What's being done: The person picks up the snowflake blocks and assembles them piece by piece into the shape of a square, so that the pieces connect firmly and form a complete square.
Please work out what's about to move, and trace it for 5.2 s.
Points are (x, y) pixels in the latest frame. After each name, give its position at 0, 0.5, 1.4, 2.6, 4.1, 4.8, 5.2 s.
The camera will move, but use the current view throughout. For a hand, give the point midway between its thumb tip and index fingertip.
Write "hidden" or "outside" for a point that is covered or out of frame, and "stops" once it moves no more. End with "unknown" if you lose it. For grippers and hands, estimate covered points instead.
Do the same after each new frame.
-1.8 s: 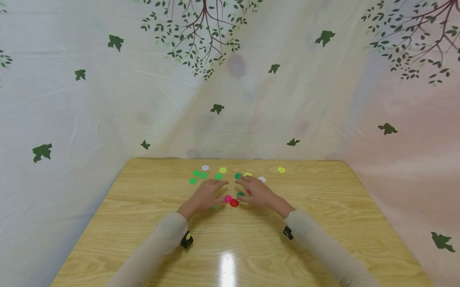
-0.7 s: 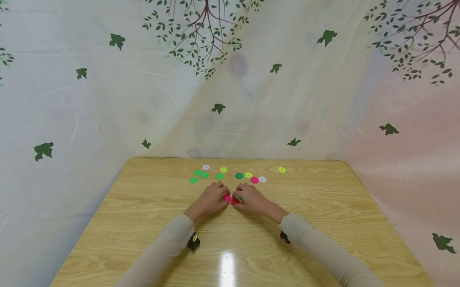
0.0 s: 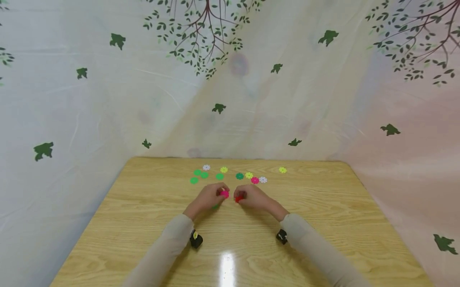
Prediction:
pink snowflake block: (225, 194) (227, 190) (230, 178) (230, 178) (215, 176) stops
red snowflake block: (238, 199) (238, 189) (235, 177) (234, 176) (218, 171) stops
left hand: (228, 194) (228, 187) (230, 175) (230, 175) (217, 171) stops
right hand: (238, 201) (239, 188) (236, 175) (236, 175) (223, 184) (214, 203) (222, 201)

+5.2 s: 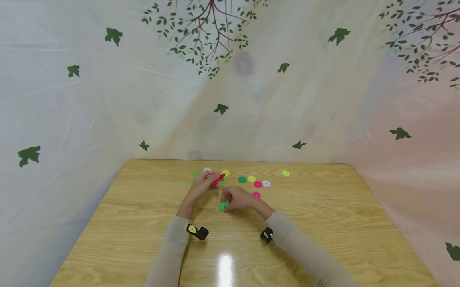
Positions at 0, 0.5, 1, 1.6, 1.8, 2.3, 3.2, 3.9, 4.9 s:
light green snowflake block: (224, 206) (233, 193) (235, 176) stops
left hand: (220, 175) (224, 175) (226, 175) (231, 175) (232, 175) (231, 174) (231, 177) stops
right hand: (224, 207) (233, 190) (235, 173) stops

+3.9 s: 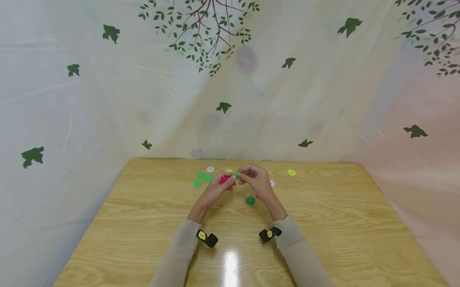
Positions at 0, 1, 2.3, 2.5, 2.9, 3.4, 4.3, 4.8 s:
pink snowflake block: (224, 180) (224, 181) (223, 193) stops
light green snowflake block: (236, 175) (235, 176) (231, 181) (230, 181) (232, 182) stops
dark green snowflake block: (250, 201) (250, 201) (250, 201) (250, 201) (250, 201) (250, 200) (243, 182) (239, 178)
right hand: (239, 173) (238, 174) (248, 187) (251, 195) (250, 200) (251, 200) (244, 179) (241, 176)

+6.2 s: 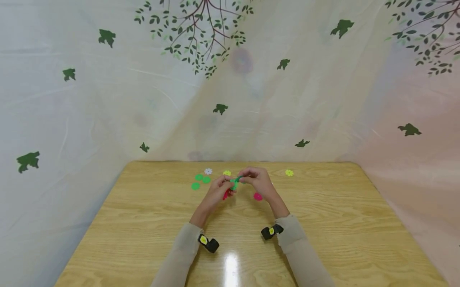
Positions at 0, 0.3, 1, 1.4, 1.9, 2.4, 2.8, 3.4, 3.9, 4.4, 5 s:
pink snowflake block: (258, 197) (258, 197) (258, 197) (258, 197) (258, 197) (258, 197) (258, 197) (258, 197) (258, 197) (252, 182) (242, 176)
right hand: (239, 178) (239, 179) (240, 178) (239, 179) (239, 179) (238, 178) (245, 178) (258, 191) (259, 198) (253, 179) (243, 171)

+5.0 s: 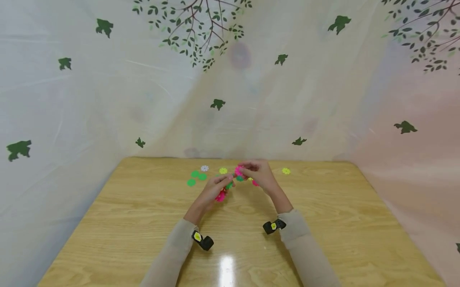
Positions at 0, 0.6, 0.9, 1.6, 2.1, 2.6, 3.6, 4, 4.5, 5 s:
pink snowflake block: (239, 171) (238, 173) (237, 172) (237, 175) (235, 174) (235, 173) (227, 175) (224, 175) stops
left hand: (234, 178) (236, 177) (237, 177) (237, 180) (236, 179) (236, 178) (228, 177) stops
right hand: (239, 167) (239, 168) (238, 169) (237, 171) (236, 170) (235, 169) (254, 168) (263, 176) (265, 182) (260, 178)

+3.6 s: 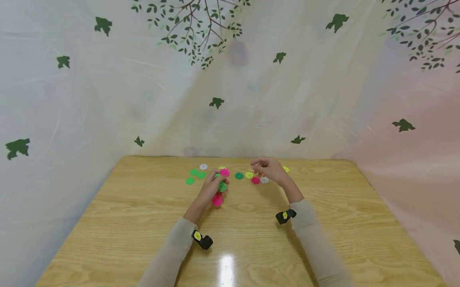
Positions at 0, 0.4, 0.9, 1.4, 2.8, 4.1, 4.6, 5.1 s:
pink snowflake block: (217, 201) (218, 202) (216, 203) (215, 203) (224, 198) (223, 200) (222, 201) (230, 204)
red snowflake block: (219, 194) (219, 195) (218, 196) (217, 196) (225, 191) (225, 193) (224, 194) (229, 197)
white snowflake block: (264, 180) (264, 180) (263, 180) (258, 177) (236, 169) (235, 171) stops
right hand: (252, 166) (262, 174) (264, 181) (259, 176) (238, 171) (237, 173) stops

